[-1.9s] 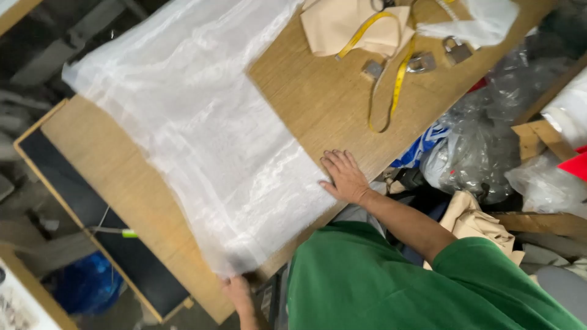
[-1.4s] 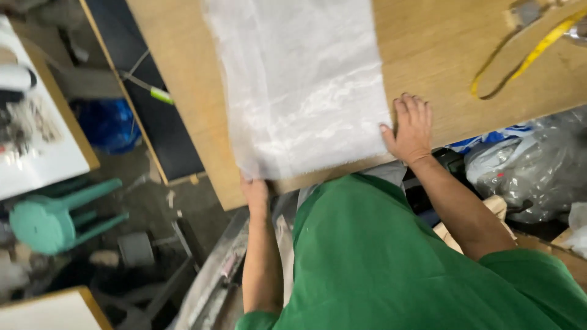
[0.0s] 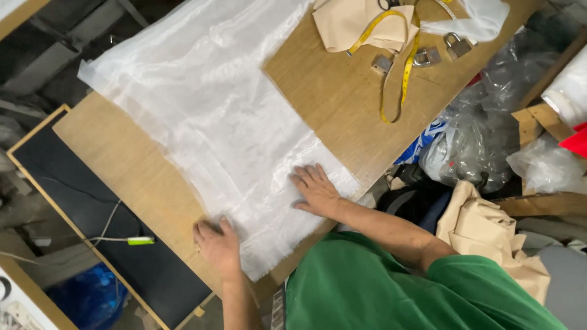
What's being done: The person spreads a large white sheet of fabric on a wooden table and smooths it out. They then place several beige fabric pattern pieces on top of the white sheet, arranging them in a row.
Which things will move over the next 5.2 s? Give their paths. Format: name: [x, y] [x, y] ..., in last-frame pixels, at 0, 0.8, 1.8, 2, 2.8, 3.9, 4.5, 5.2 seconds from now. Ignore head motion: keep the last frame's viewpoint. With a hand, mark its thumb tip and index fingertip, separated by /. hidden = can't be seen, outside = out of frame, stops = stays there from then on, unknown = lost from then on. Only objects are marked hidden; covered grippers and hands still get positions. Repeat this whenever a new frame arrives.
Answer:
large sheer white fabric: [206, 115] [213, 111] [231, 68] [231, 68] [231, 68] [221, 112] [251, 146] [274, 92]
beige fabric pattern pieces: [360, 23] [360, 23] [360, 23] outside outside [411, 11] stops
yellow measuring tape: [409, 64] [409, 64] [409, 64] [409, 64] [413, 62] [429, 28] stops
black scissors: [389, 4] [389, 4] [389, 4] [389, 4] outside outside stops
left hand: [222, 218]/[198, 222] [227, 198]/[219, 205] [343, 120]/[324, 108] [358, 94]/[339, 85] [331, 99]/[312, 92] [252, 188]/[223, 203] [254, 209]/[229, 206] [262, 102]/[237, 97]
right hand: [294, 207]/[291, 174] [298, 208]/[294, 177] [389, 29]/[399, 3] [377, 11]/outside [395, 1]/outside [273, 83]/[270, 61] [293, 148]/[283, 129] [309, 46]/[304, 23]

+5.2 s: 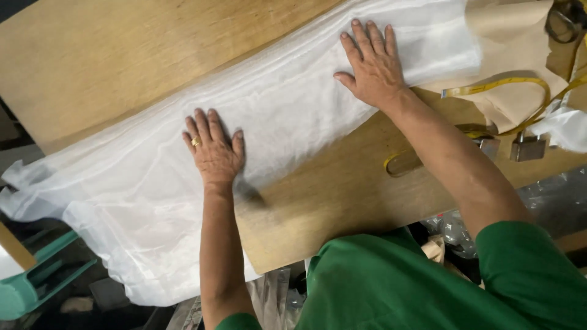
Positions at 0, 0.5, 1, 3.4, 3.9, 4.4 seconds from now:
large sheer white fabric: [252, 138] [265, 114] [237, 118] [157, 196] [164, 204] [149, 219]
left hand: [240, 131]/[210, 110] [237, 128]/[206, 107] [253, 159]/[233, 135] [202, 207]/[196, 193] [209, 205]/[210, 205] [194, 207]/[196, 202]
right hand: [335, 75]/[344, 34] [350, 50]/[366, 6] [388, 41]/[404, 34] unknown

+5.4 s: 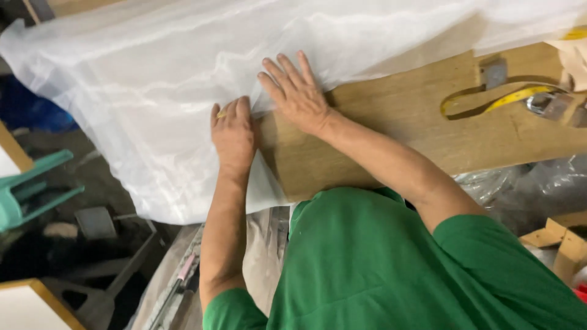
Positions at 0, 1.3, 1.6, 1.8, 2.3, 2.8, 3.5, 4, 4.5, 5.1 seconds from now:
large sheer white fabric: [220, 73] [249, 84] [266, 103] [287, 104] [252, 173] [240, 145] [233, 144] [248, 112] [291, 106] [324, 105]
left hand: [248, 115]/[247, 101] [211, 151]/[214, 150] [262, 183]/[246, 183] [255, 205]/[260, 198] [288, 262]/[289, 258] [291, 169]/[285, 165] [283, 169]/[279, 161] [274, 142]/[269, 127] [273, 151]/[267, 140] [247, 157]/[241, 154]
right hand: [275, 94]/[262, 74] [502, 48]/[508, 36] [554, 58]/[533, 36] [519, 128]/[482, 119] [482, 150]/[459, 149] [454, 88]/[447, 79] [272, 103]/[276, 104] [271, 125]/[279, 121] [326, 144]/[324, 118] [428, 63]/[447, 39]

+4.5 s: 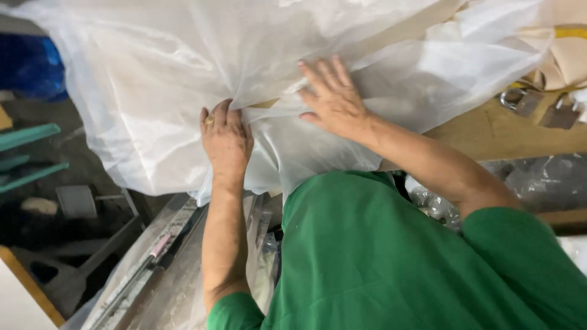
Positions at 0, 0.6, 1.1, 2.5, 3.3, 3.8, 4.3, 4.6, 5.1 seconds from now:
large sheer white fabric: [266, 78] [297, 78] [285, 81] [280, 84] [251, 86] [215, 87] [247, 137] [163, 211] outside
left hand: [245, 122]/[240, 110] [214, 120]/[209, 117] [195, 127]/[188, 114] [167, 136]/[159, 128] [93, 121]/[89, 104] [2, 137]/outside [117, 225]/[114, 219] outside outside
right hand: [300, 121]/[299, 94] [404, 50]/[424, 28] [396, 54]/[417, 43] [417, 72]/[405, 64] unknown

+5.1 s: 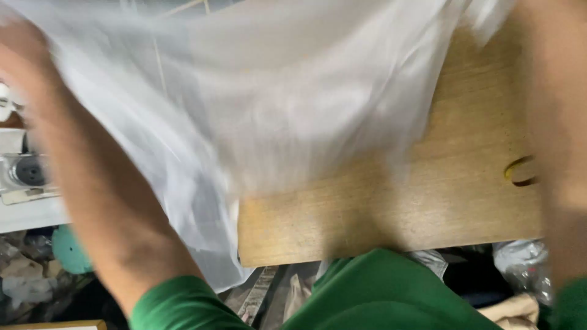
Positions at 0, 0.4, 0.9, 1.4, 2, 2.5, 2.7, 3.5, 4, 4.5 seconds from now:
large sheer white fabric: [257, 101] [232, 56] [322, 104] [334, 138] [339, 152] [326, 160] [307, 167] [292, 182] [301, 151] [337, 137]
left hand: [119, 101]/[79, 88] [193, 124]/[180, 107] [245, 179]/[246, 176] [301, 221]/[284, 202] [246, 185]/[225, 178] [208, 196]/[210, 199] [207, 240]/[209, 247] [292, 226]/[289, 214] [296, 222]/[293, 224] [313, 222]/[312, 209]

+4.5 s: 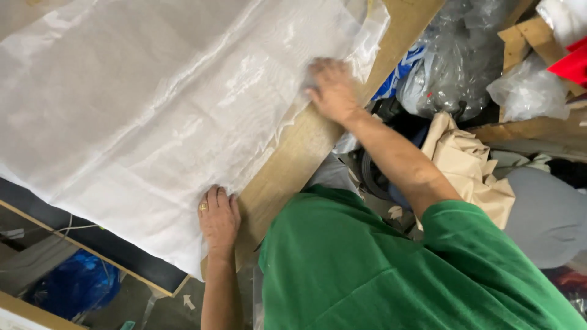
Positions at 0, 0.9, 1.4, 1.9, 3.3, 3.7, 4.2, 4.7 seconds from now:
large sheer white fabric: [179, 105] [216, 49] [223, 43] [219, 47] [218, 52] [217, 48] [214, 56] [263, 86]
left hand: [234, 195]/[222, 186] [290, 118]/[274, 107] [307, 110]/[284, 97] [298, 115]/[274, 109] [292, 115]/[271, 102] [294, 115]/[273, 105] [296, 116]/[274, 109] [335, 87]/[313, 77]
right hand: [303, 91]/[307, 65] outside/[389, 4] outside outside outside outside outside [329, 24]/outside

